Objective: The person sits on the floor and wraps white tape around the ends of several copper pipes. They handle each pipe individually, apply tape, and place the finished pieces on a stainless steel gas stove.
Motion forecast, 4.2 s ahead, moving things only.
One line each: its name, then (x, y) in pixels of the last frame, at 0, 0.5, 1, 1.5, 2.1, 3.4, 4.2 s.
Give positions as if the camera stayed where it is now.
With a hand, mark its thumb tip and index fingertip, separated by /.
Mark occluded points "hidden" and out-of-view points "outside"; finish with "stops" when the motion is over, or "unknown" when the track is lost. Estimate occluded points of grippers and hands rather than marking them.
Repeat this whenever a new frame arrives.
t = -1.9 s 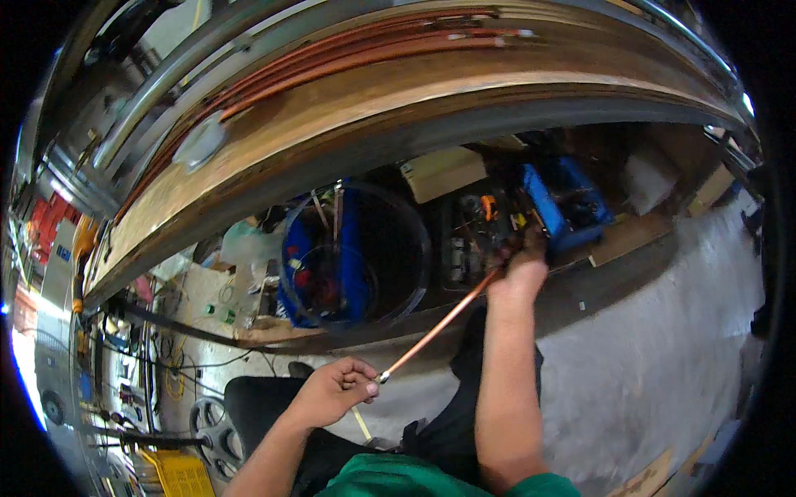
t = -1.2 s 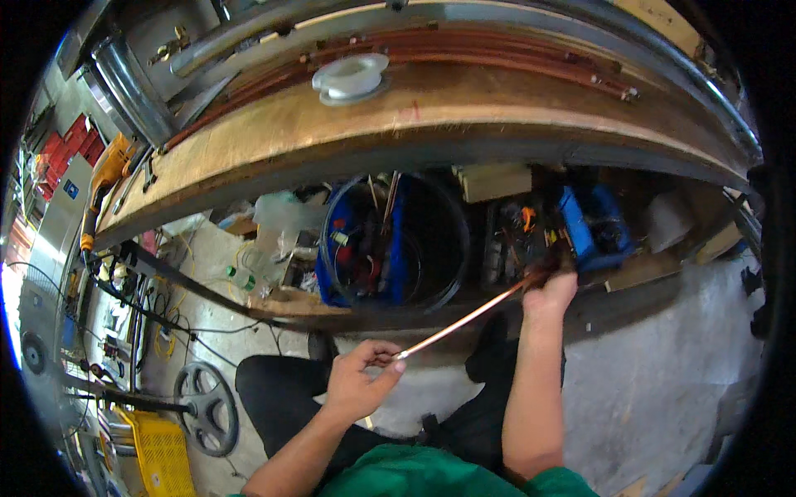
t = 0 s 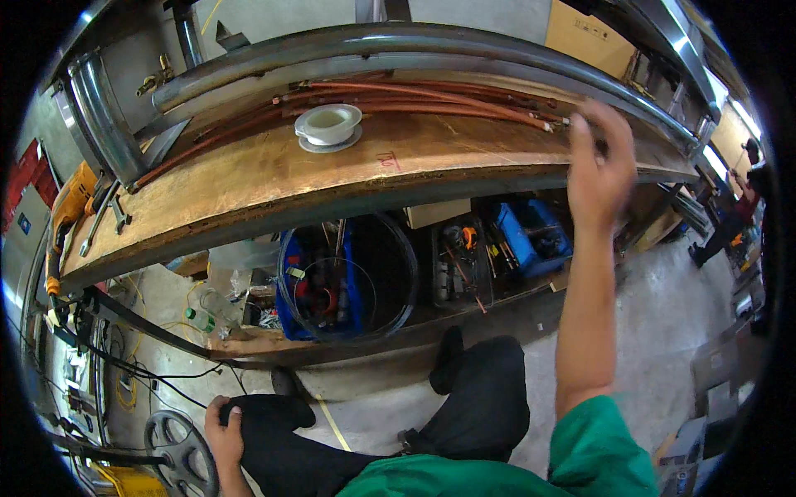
copper pipe with end nuts: (464, 276) (463, 278) hidden hidden hidden (302, 375) (319, 385)
white tape spool: (328, 127) (328, 127) (328, 127) (328, 127) (328, 127) (329, 349) (360, 354)
left hand: (236, 411)/(224, 402) (208, 384)/(231, 389) (264, 382)/(252, 372) (376, 362)/(382, 371) (360, 354)/(371, 356) (326, 362)/(315, 347) (332, 352)/(331, 352)
right hand: (569, 126)/(575, 116) (469, 292)/(467, 284) (440, 293)/(437, 287) (361, 366)/(358, 358) (358, 349)/(355, 342) (341, 365)/(317, 324) (347, 361)/(347, 357)

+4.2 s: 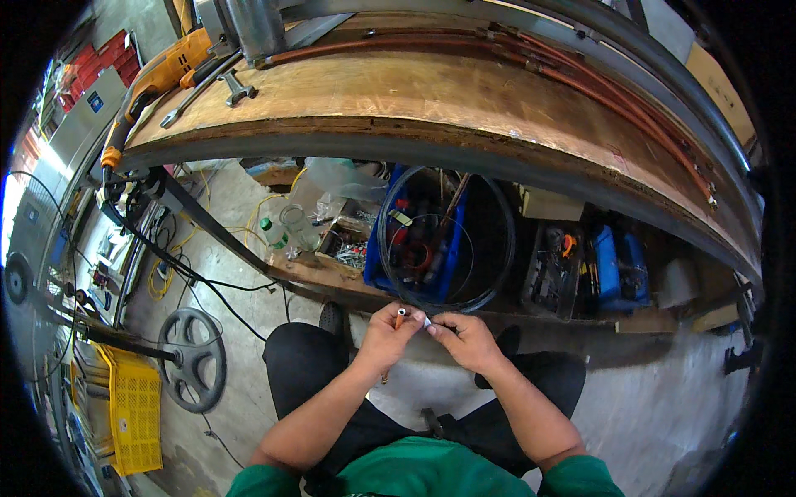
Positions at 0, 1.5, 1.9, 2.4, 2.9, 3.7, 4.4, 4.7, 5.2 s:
copper pipe with end nuts: (393, 344) (413, 344) (414, 343) (415, 342) (414, 342) (415, 348) stops
white tape spool: (445, 326) (462, 322) (461, 323) hidden hidden hidden (456, 310) (460, 310) hidden
left hand: (418, 314)/(416, 314) (432, 333)/(421, 313) (431, 331)/(420, 309) (432, 332)/(431, 318) (432, 331)/(430, 310) (434, 337)/(426, 317) (432, 326)/(434, 315) (428, 323)/(434, 316) (426, 319)/(437, 322)
right hand: (431, 330)/(431, 325) (442, 326)/(443, 319) (444, 325)/(444, 319) (444, 324)/(443, 317) (443, 323)/(443, 315) (443, 328)/(444, 322) (442, 325)/(443, 313) (443, 325)/(446, 313) (442, 323)/(438, 308)

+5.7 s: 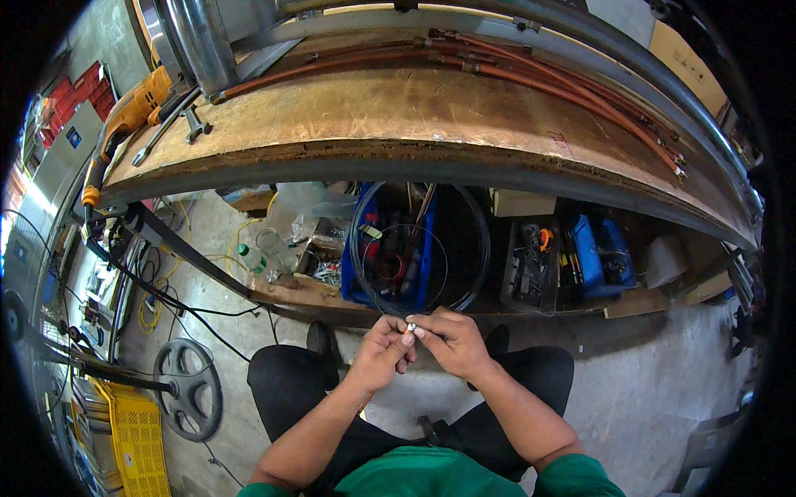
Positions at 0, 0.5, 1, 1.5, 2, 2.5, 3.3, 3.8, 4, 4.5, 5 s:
copper pipe with end nuts: (391, 360) (387, 368) (386, 367) (386, 373) (388, 375) (390, 377) stops

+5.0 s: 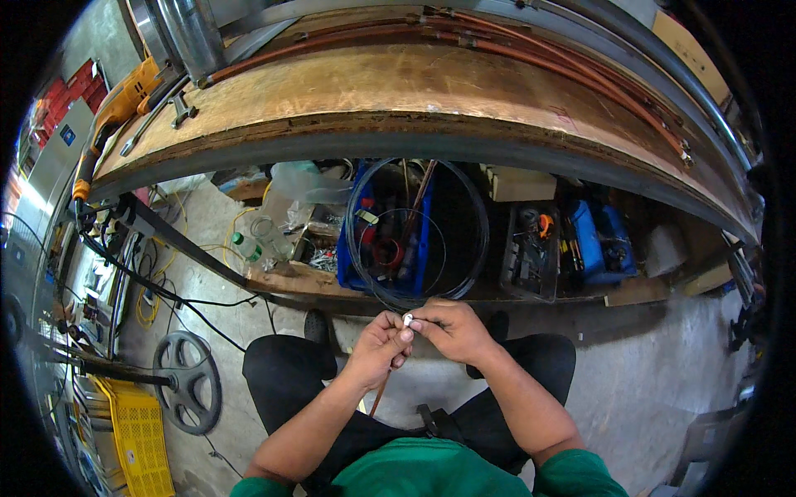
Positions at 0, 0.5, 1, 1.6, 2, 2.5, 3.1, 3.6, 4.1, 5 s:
copper pipe with end nuts: (389, 369) (388, 368) (403, 362) (390, 337) (397, 333) (389, 330) (347, 339) (341, 344) (340, 344) (341, 383)
white tape spool: hidden hidden hidden hidden hidden hidden (356, 318) (358, 319) (365, 317) (520, 273)
left hand: (404, 326)/(406, 333) (400, 321)/(412, 334) (422, 308)/(428, 313) (400, 297)/(407, 303) (405, 300)/(415, 307) (395, 296)/(406, 307) (344, 306)/(355, 311) (337, 311)/(348, 315) (340, 309)/(348, 312) (332, 325)/(334, 322)
right hand: (414, 326)/(411, 318) (419, 323)/(413, 313) (428, 306)/(426, 298) (405, 299)/(405, 291) (414, 304)/(410, 298) (404, 305)/(401, 298) (349, 315)/(343, 310) (350, 317)/(350, 310) (353, 315)/(356, 308) (516, 262)/(516, 257)

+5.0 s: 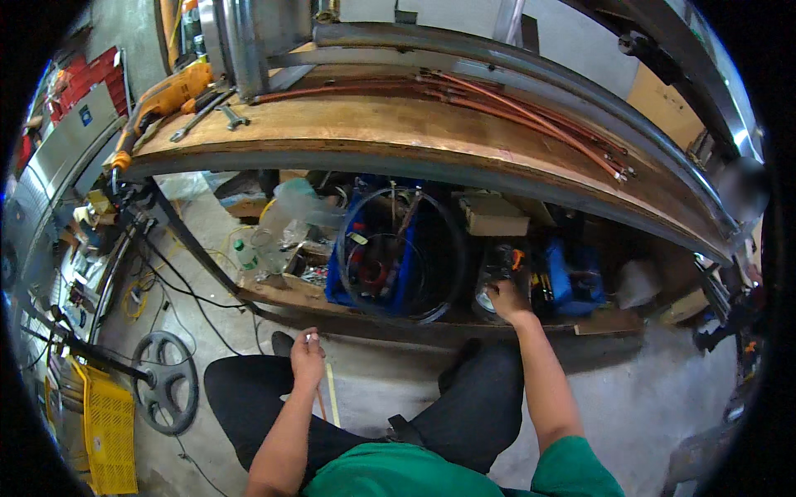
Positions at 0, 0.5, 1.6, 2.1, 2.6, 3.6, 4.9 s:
copper pipe with end nuts: (318, 388) (321, 386) (361, 339) (362, 330) (409, 294) (410, 306) (311, 323)
left hand: (315, 333)/(317, 331) (324, 335)/(327, 336) (316, 311)/(310, 292) (312, 309)/(298, 310) (372, 339)/(369, 332) (415, 383)/(412, 357) (306, 310)/(283, 289)
right hand: (485, 287)/(484, 283) (492, 301)/(495, 297) (356, 350)/(348, 353) (363, 340)/(362, 335) (405, 276)/(395, 287) (407, 276)/(401, 284) (358, 359)/(354, 352)

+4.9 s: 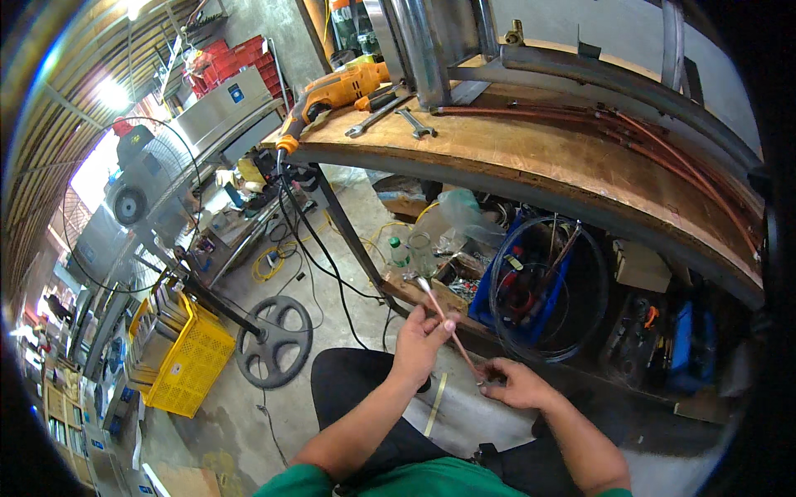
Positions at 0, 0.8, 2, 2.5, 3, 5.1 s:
copper pipe with end nuts: (453, 335) (453, 375) hidden hidden (438, 392) (472, 401)
left hand: (454, 323)/(436, 297) (414, 371)/(404, 325) (367, 490)/(347, 459) (363, 488)/(342, 454) (338, 411)/(323, 397) (456, 418)/(455, 417)

